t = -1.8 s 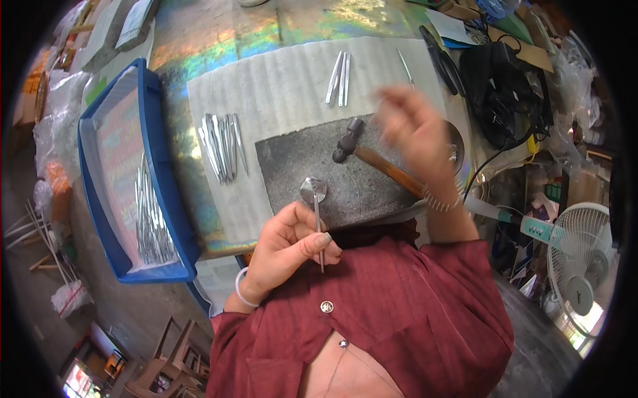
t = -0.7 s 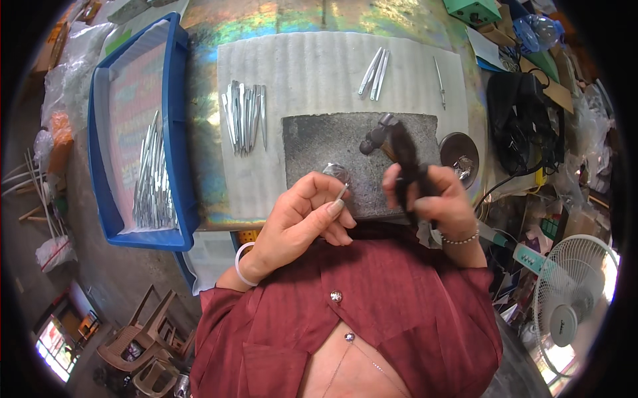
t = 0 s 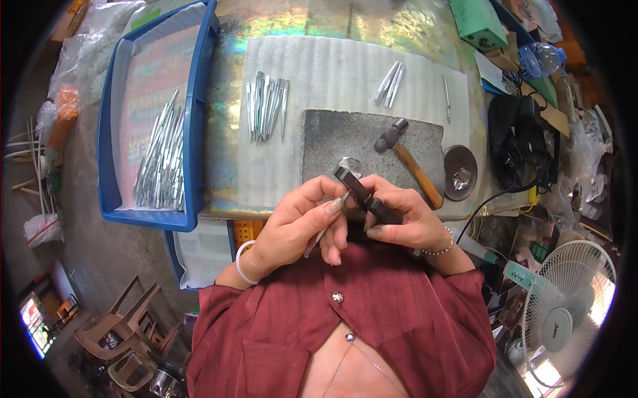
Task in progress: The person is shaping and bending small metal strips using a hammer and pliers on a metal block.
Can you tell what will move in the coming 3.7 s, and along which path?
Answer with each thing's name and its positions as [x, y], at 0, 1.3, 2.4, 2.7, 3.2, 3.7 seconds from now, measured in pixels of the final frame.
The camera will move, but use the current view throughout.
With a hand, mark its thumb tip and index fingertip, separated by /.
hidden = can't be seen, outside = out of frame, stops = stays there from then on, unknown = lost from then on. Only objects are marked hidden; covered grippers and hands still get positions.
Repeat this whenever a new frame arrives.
black pliers: [366, 198] [360, 227] [329, 248] [328, 245] [321, 255] [331, 227]
tapered silver metal strip: [327, 223] [339, 229] hidden hidden hidden [280, 233]
left hand: [331, 201]/[348, 203] [337, 228]/[344, 232] [309, 252]/[315, 258] [314, 245]/[318, 241] [299, 259]/[309, 258] [287, 235]/[288, 229]
right hand: [373, 235]/[374, 229] [354, 252]/[350, 224] [336, 260]/[337, 242] [332, 260]/[335, 241] [331, 269]/[331, 250] [328, 246]/[333, 227]

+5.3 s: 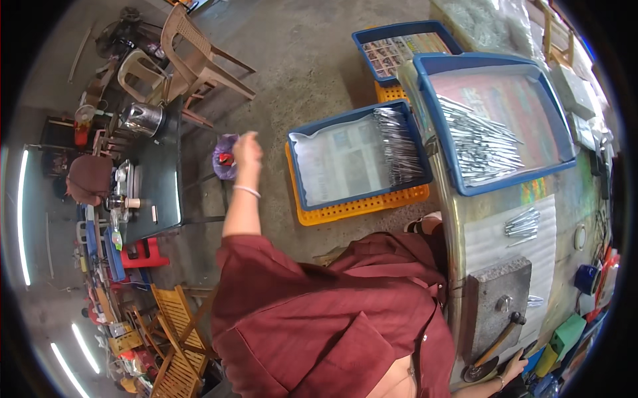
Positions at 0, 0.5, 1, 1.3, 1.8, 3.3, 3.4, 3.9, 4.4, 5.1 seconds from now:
ball-peen hammer with wooden handle: [497, 342] [497, 342] [508, 329] [503, 343] [479, 370] [517, 335] [514, 328] [511, 324] [506, 323] [503, 308]
tapered silver metal strip: hidden hidden [470, 285] [488, 261] [498, 269] [506, 281] [507, 283] [507, 286] [502, 287] [516, 267]
left hand: [263, 139]/[264, 148] [377, 181]/[390, 173] [478, 290]/[496, 293] [486, 283]/[486, 289] [488, 293]/[488, 294] [503, 290]/[503, 293] [504, 290]/[505, 293] [506, 288]/[504, 296] [504, 286]/[503, 294] [510, 281]/[512, 282]
right hand: [524, 347]/[524, 359] [534, 351]/[542, 353] [501, 332]/[513, 330] [499, 345]/[508, 343] [475, 367]/[474, 372] [507, 328]/[511, 321] [502, 321]/[506, 315] [503, 313]/[503, 312] [499, 309]/[504, 311] [493, 304]/[509, 301]

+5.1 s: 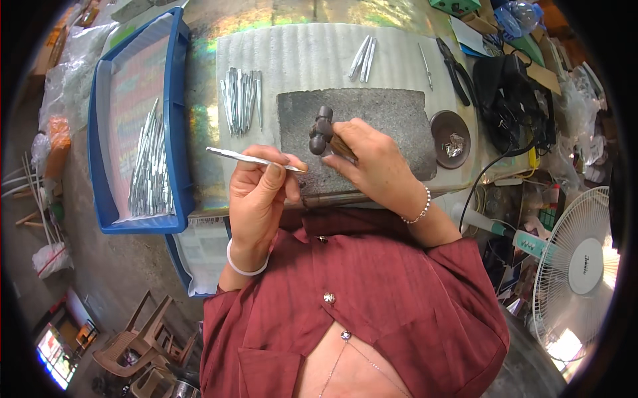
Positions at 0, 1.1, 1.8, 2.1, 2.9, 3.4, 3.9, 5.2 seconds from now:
ball-peen hammer with wooden handle: [341, 146] [382, 134] [356, 186] [389, 162] [415, 197] [511, 257] [394, 104] [337, 31]
tapered silver metal strip: [254, 159] [290, 144] [324, 158] [336, 163] [332, 159] [333, 158] [255, 130] [280, 158]
left hand: [276, 165]/[282, 159] [315, 147]/[319, 147] [337, 171]/[341, 150] [319, 162]/[331, 152] [320, 157]/[331, 150] [321, 156]/[332, 150] [278, 140]/[295, 142] [289, 161]/[293, 145]
right hand: [334, 160]/[335, 131] [369, 154]/[363, 126] [345, 194]/[338, 175] [384, 186]/[380, 149] [412, 206]/[401, 159] [423, 206]/[409, 164] [404, 129]/[400, 97] [337, 33]/[343, 21]

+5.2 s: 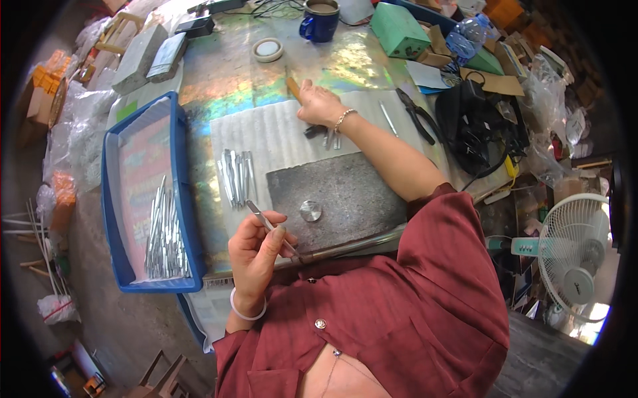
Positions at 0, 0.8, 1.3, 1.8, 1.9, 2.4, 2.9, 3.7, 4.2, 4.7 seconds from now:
ball-peen hammer with wooden handle: [304, 107] [351, 202] stops
tapered silver metal strip: [271, 228] [270, 235] [290, 228] [311, 231] [312, 233] [317, 242] [321, 242] [333, 250] [328, 241] [275, 222]
silver metal strip with needle tip and screw: [389, 118] [383, 112] [380, 143] [318, 225] [316, 228] [320, 233] [327, 236] [342, 245] [336, 235] [386, 119]
left hand: [278, 229]/[280, 217] [269, 230]/[278, 218] [292, 232]/[293, 213] [308, 236]/[306, 231] [311, 237]/[307, 233] [318, 240]/[313, 238] [324, 235]/[319, 242] [341, 247]/[337, 249] [332, 240]/[329, 242] [286, 226]/[282, 220]
right hand: [305, 107]/[309, 93] [391, 122]/[390, 109] [377, 135]/[371, 130] [316, 225]/[313, 216] [314, 231]/[312, 223] [317, 232]/[324, 230] [318, 197]/[326, 207] [338, 207]/[344, 217] [342, 192]/[343, 205] [376, 96]/[382, 92]

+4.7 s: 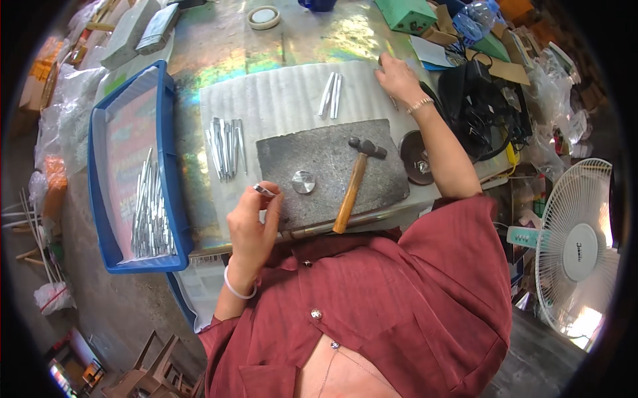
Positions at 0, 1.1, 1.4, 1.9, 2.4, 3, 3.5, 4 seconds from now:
ball-peen hammer with wooden handle: [355, 180] [381, 160] [366, 161] [359, 163] [349, 175] [331, 197] [361, 213] [353, 209]
tapered silver metal strip: [266, 192] [269, 178] [272, 180] [269, 181] [292, 200] [313, 202] [309, 193] [307, 191]
left hand: [277, 197]/[273, 190] [293, 186]/[291, 178] [293, 186]/[293, 179] [293, 186]/[293, 182] [297, 190]/[303, 182] [300, 199]/[306, 188] [305, 194]/[307, 185] [305, 194]/[307, 186]
right hand: [379, 67]/[386, 63] [380, 165]/[382, 141] [362, 175]/[360, 147] [357, 183]/[353, 156] [344, 196]/[336, 160] [334, 216]/[320, 197] [377, 226]/[353, 186] [375, 224]/[352, 186]

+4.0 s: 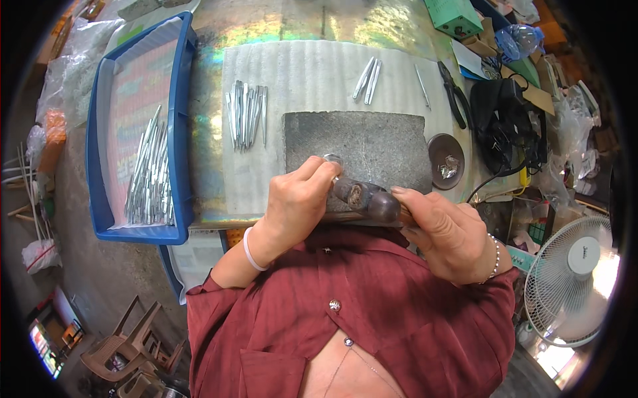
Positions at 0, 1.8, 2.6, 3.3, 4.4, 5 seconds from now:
ball-peen hammer with wooden handle: [401, 212] [390, 165] stops
tapered silver metal strip: [334, 178] [343, 198] [346, 233] [322, 201] [326, 187] [329, 205]
silver metal strip with needle tip and screw: [422, 86] [422, 86] [422, 86] hidden [337, 187] [337, 193]
left hand: [330, 180]/[335, 173] [356, 233]/[357, 230] [345, 247]/[358, 247] [324, 204]/[342, 204] [319, 198]/[324, 188] [330, 202]/[329, 204]
right hand: [408, 227]/[404, 187] [387, 179]/[380, 157] [334, 238]/[343, 232] [403, 91]/[403, 83] [339, 185]/[336, 177] [335, 184]/[340, 188]

